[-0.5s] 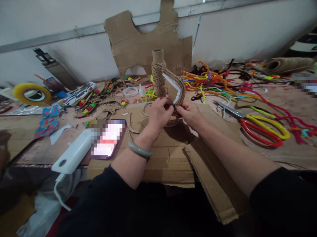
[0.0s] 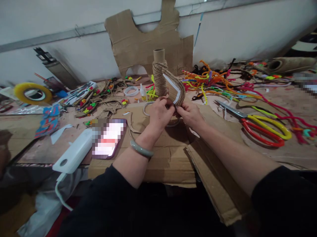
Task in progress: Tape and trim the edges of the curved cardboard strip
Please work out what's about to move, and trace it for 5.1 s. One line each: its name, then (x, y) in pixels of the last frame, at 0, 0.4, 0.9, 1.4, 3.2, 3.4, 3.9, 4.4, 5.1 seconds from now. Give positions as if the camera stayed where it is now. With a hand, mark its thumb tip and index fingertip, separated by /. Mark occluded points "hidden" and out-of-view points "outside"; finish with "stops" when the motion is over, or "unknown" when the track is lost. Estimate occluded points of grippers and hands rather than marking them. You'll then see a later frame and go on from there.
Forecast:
curved layered cardboard strip: (179, 91) (183, 90) (186, 90) (187, 91) (188, 90) (188, 93) (184, 97) (177, 96) (177, 99)
white tape backing strip: (178, 90) (183, 88) (188, 92) (189, 93) (190, 92) (189, 95) (183, 100) (177, 101) (177, 102)
left hand: (170, 106)/(172, 106) (169, 103)/(171, 103) (165, 95)/(157, 92) (169, 97)/(167, 101) unknown
right hand: (175, 108)/(175, 112) (174, 104)/(175, 107) (180, 97)/(181, 97) (179, 97)/(179, 99) (180, 98)/(181, 99) (183, 94)/(184, 98) (186, 92)/(188, 97) (182, 95)/(183, 99) (189, 90)/(187, 98)

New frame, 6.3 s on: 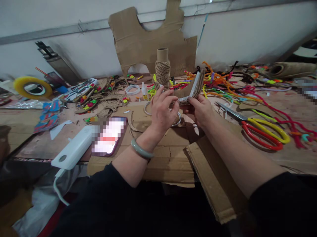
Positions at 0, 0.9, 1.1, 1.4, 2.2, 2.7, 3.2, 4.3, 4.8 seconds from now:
curved layered cardboard strip: (184, 95) (178, 99) (179, 98) (182, 93) (182, 93) (180, 93) (179, 94) (179, 94) (179, 96)
white tape backing strip: (184, 99) (179, 97) (179, 96) (182, 93) (181, 93) (179, 93) (178, 94) (179, 95) (179, 97)
left hand: (177, 101)/(178, 102) (174, 104)/(175, 105) (174, 104)/(175, 104) (176, 103)/(176, 104) (174, 103)/(175, 106) (172, 104)/(175, 106) (171, 105)/(173, 108) (173, 106)/(175, 109) (174, 107)/(176, 109)
right hand: (186, 96)/(187, 97) (175, 104)/(178, 107) (175, 105)/(177, 108) (177, 104)/(178, 106) (175, 105)/(176, 110) (175, 106)/(177, 112) (175, 106)/(176, 112) (177, 106)/(179, 112) (179, 105)/(182, 112)

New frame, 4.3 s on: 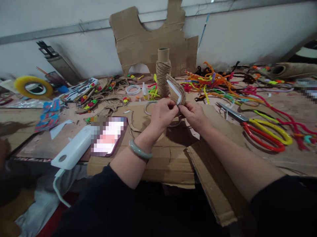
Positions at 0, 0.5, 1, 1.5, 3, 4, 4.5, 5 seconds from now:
curved layered cardboard strip: (179, 95) (180, 97) (180, 97) (181, 97) (180, 98) (183, 103) (184, 105) (183, 107)
white tape backing strip: (179, 95) (179, 98) (179, 97) (180, 97) (179, 99) (180, 98) (176, 107) (173, 115)
left hand: (174, 107)/(175, 110) (175, 107)/(177, 110) (176, 107)/(177, 110) (175, 107)/(177, 110) (177, 107)/(177, 109) (181, 106)/(181, 111) (180, 100)/(176, 105) (172, 98)/(171, 102)
right hand: (177, 106)/(179, 113) (179, 106)/(182, 113) (180, 106)/(181, 112) (180, 106)/(181, 111) (180, 107)/(181, 112) (184, 102)/(182, 105) (187, 98)/(187, 100) unknown

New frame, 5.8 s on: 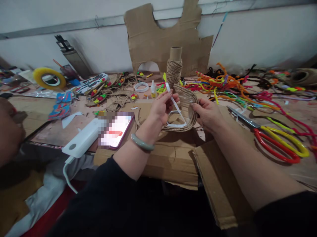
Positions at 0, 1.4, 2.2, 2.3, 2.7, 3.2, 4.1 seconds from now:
curved layered cardboard strip: (188, 112) (227, 87) (185, 114) (186, 114) (186, 117) (188, 115) (187, 113)
white tape backing strip: (178, 111) (169, 105) hidden hidden hidden hidden hidden
left hand: (172, 91)/(173, 92) (181, 89)/(178, 100) (181, 98)/(177, 104) (182, 96)/(177, 103) (181, 92)/(178, 101) (174, 93)/(173, 98) (175, 95)/(174, 100)
right hand: (188, 104)/(190, 104) (227, 88)/(227, 80) (187, 107)/(185, 98) (187, 106)/(185, 98) (187, 107)/(184, 101) (189, 105)/(187, 99) (189, 105)/(186, 99)

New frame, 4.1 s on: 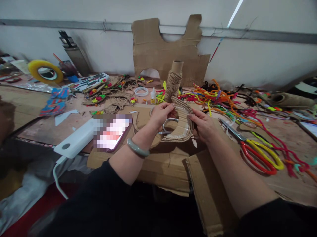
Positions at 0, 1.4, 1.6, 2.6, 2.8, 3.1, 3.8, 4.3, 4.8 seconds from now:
left hand: (174, 104)/(173, 109) (174, 107)/(174, 111) (174, 107)/(174, 112) (174, 106)/(172, 109) (174, 108)/(172, 110) (173, 106)/(173, 109) (179, 111)/(178, 114) (181, 105)/(178, 107) (172, 99)/(168, 106)
right hand: (186, 115)/(183, 109) (186, 116)/(184, 112) (187, 116)/(185, 111) (186, 118)/(185, 112) (186, 118)/(185, 113) (187, 117)/(186, 112) (188, 113)/(184, 112) (189, 115)/(189, 114) (188, 113)/(187, 116)

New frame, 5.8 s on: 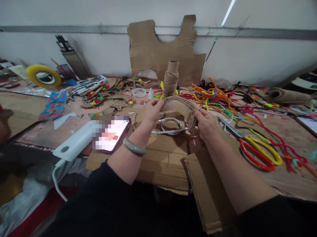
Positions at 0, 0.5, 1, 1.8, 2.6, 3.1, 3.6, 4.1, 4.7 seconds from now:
curved layered cardboard strip: (182, 105) (180, 107) (174, 109) (178, 103) (176, 97) (162, 129) (170, 140) (176, 142) (177, 145)
left hand: (164, 100)/(163, 104) (168, 100)/(168, 106) (172, 105)/(171, 108) (169, 99)/(171, 103) (165, 97)/(163, 102) (159, 91)/(164, 104) (181, 116)/(177, 121) (184, 117)/(183, 121) (186, 120)/(184, 123)
right hand: (191, 109)/(190, 112) (190, 108)/(190, 113) (186, 111)/(186, 114) (194, 105)/(193, 111) (191, 107)/(192, 113) (185, 120)/(189, 125) (188, 113)/(186, 113) (183, 117)/(185, 115) (184, 113)/(186, 120)

